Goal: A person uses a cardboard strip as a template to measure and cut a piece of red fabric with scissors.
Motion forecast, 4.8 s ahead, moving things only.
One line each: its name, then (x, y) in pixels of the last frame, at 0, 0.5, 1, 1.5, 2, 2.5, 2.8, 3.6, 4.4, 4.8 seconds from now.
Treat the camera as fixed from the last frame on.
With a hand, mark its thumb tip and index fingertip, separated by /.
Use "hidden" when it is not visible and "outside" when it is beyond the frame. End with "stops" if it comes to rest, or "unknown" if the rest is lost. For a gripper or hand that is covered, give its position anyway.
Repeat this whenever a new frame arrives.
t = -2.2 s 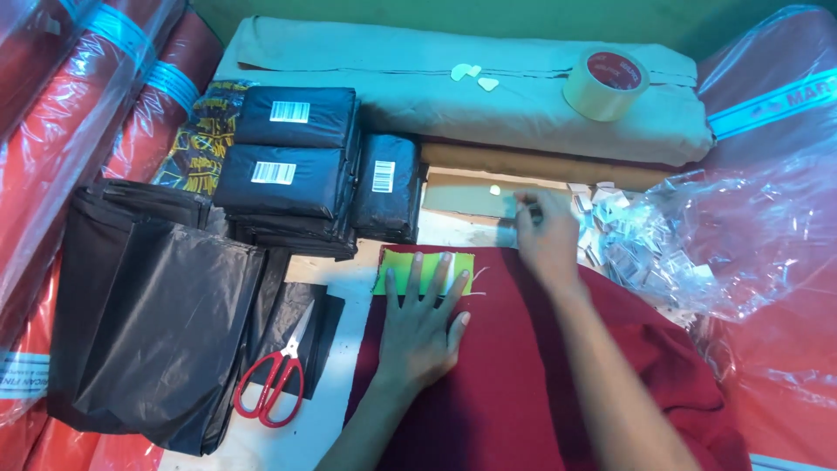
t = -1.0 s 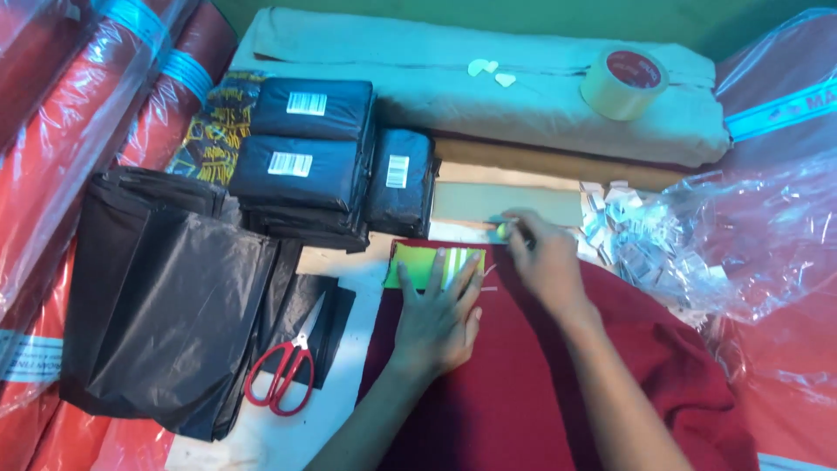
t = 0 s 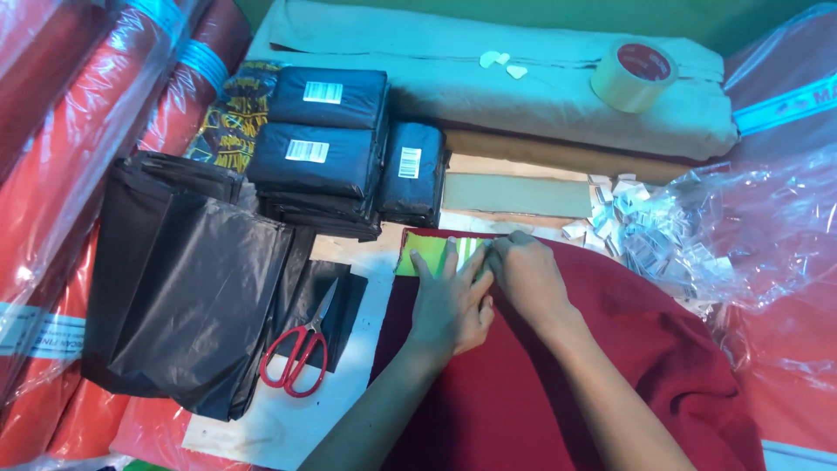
green fabric swatch with white stripes: (443, 256) (444, 255) (433, 357) (411, 463) (411, 467) (410, 469) (409, 469) (410, 466) (410, 468) (456, 468)
small yellow tailor's chalk: (509, 260) (521, 288) (512, 385) (495, 448) (488, 469) (475, 470) (469, 465) (479, 463) (488, 461) hidden
left hand: (488, 301)/(487, 280) (474, 284)/(477, 260) (461, 393)/(462, 362) outside outside outside/(463, 470) outside/(467, 468) outside/(466, 468) outside/(452, 461) outside
right hand: (500, 253)/(500, 254) (527, 295)/(532, 289) (514, 405)/(507, 390) (496, 467)/(490, 448) outside/(490, 456) outside/(474, 456) outside/(469, 453) outside/(468, 454) (497, 464)/(489, 452) outside/(485, 460)

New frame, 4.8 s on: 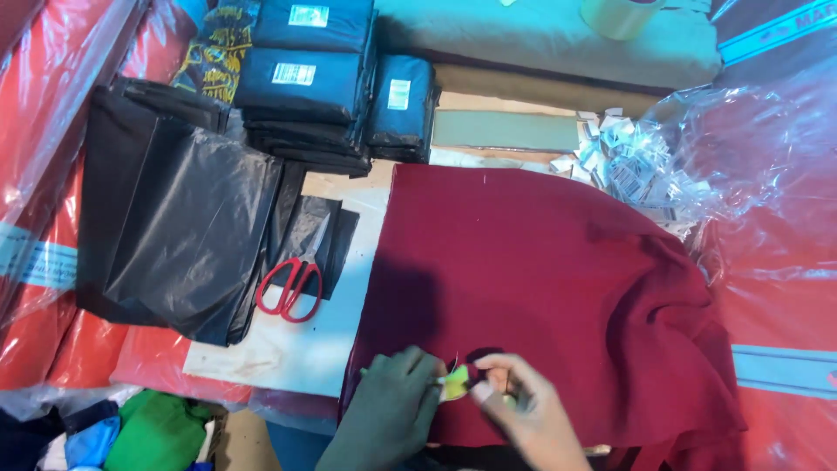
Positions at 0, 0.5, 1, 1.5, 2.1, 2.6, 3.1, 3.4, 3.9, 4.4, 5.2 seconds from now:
green fabric swatch with white stripes: (449, 383) (494, 239) (542, 132) (562, 119) (560, 73) (513, 138) stops
long cardboard strip: (506, 131) (506, 131) (506, 131) (525, 120) (520, 102) (459, 125) (444, 291) (446, 295) (451, 301) stops
left hand: (439, 388)/(441, 383) (456, 232)/(456, 222) (523, 116)/(525, 108) (516, 103)/(534, 87) (526, 136)/(502, 82) (459, 53)/(468, 45) (460, 218)/(436, 211) (450, 240)/(441, 202) (459, 278)/(466, 242) (435, 331)/(420, 293) (469, 329)/(461, 316)
right hand: (477, 392)/(475, 373) (536, 245)/(546, 256) (587, 133)/(596, 102) (544, 150)/(550, 121) (570, 115)/(571, 86) (455, 309)/(467, 306) (452, 377)/(467, 369) (494, 399)/(480, 384) (504, 388)/(486, 385) (463, 374)/(460, 356) (504, 342)/(498, 345)

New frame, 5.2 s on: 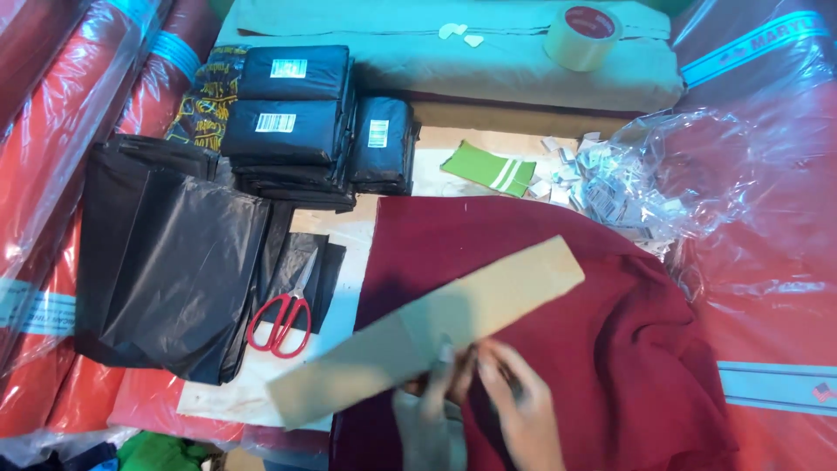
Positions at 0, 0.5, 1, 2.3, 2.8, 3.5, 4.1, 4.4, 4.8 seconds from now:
small yellow tailor's chalk: hidden hidden (487, 310) hidden hidden hidden hidden hidden (470, 198)
long cardboard strip: (434, 328) (428, 327) (423, 328) (435, 309) stops
left hand: (450, 354)/(444, 341) (423, 357)/(437, 344) (440, 308)/(430, 281) (458, 256)/(458, 217) (461, 286)/(460, 230) stops
right hand: (486, 365)/(480, 368) (443, 309)/(456, 292) (485, 306)/(481, 299) (471, 209)/(469, 201) (472, 208)/(468, 201) (473, 210)/(467, 205) (474, 208)/(469, 206) (472, 208)/(470, 199) (475, 202)/(468, 194)

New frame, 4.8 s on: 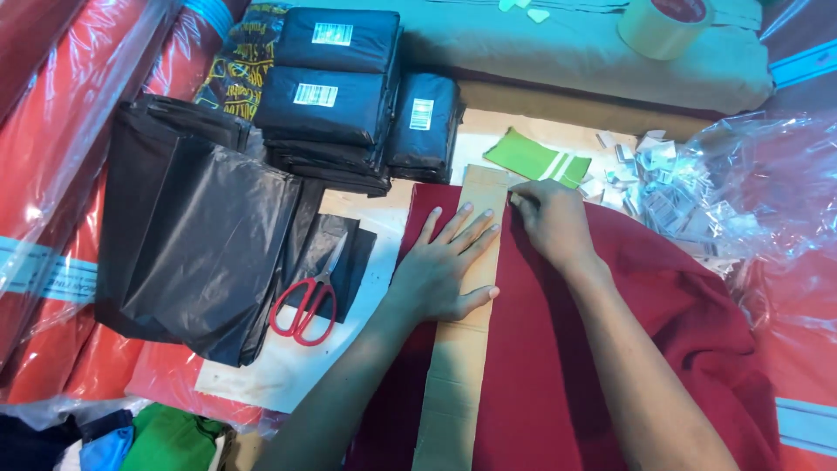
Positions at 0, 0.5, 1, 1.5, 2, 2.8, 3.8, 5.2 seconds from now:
small yellow tailor's chalk: (513, 196) (508, 201) (506, 202) (506, 201) (505, 203) (506, 205) stops

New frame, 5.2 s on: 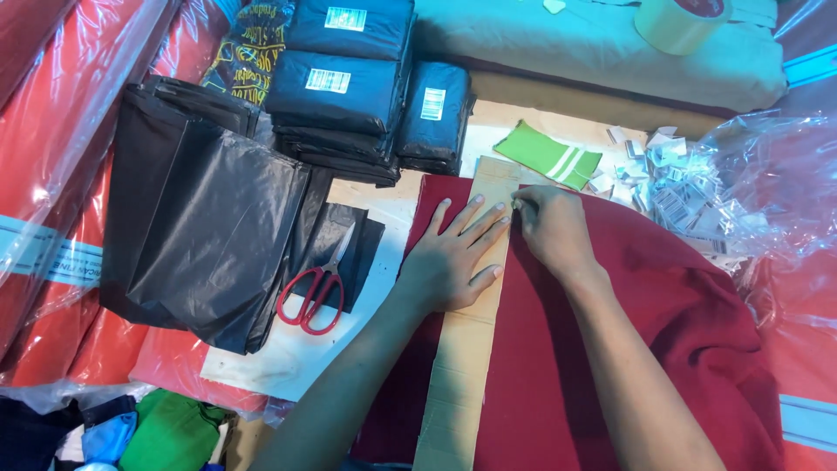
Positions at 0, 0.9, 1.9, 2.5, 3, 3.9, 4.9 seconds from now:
small yellow tailor's chalk: (517, 203) (513, 231) (503, 284) (498, 313) (496, 322) (487, 373) (480, 421)
left hand: (501, 270)/(508, 223) (500, 268)/(509, 226) (499, 266)/(509, 226) (500, 268)/(506, 224) (492, 285)/(497, 265) (496, 301)/(497, 266) (497, 302)/(498, 265)
right hand: (524, 205)/(514, 198) (518, 230)/(510, 225) (509, 284)/(500, 278) (504, 316)/(493, 309) (502, 322)/(493, 316) (495, 379)/(483, 366) (486, 423)/(477, 418)

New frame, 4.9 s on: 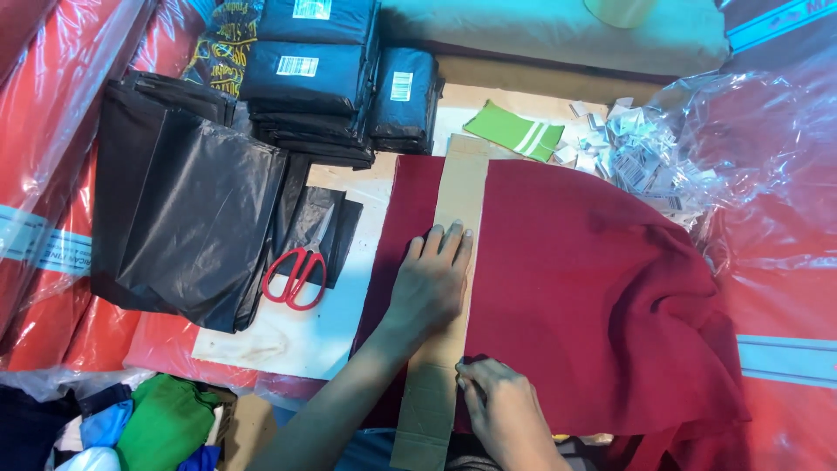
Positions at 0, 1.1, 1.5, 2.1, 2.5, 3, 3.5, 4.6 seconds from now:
small yellow tailor's chalk: (462, 379) (465, 364) (464, 378) (461, 409) (474, 397) (490, 381) (507, 365) (544, 317)
long cardboard strip: (445, 288) (449, 290) (449, 287) (451, 286) (446, 290) (445, 286) (437, 284) (468, 275)
left hand: (469, 264)/(468, 230) (453, 354)/(459, 309) (454, 354)/(458, 308) (454, 355)/(459, 309) (453, 354)/(455, 309) (452, 355)/(456, 307) (445, 331)/(445, 305) (460, 282)/(453, 249)
right hand: (467, 381)/(459, 377) (474, 366)/(465, 360) (472, 381)/(464, 379) (465, 416)/(458, 407) (459, 422)/(458, 418) (465, 442)/(454, 424) (514, 366)/(506, 361) (548, 325)/(543, 305)

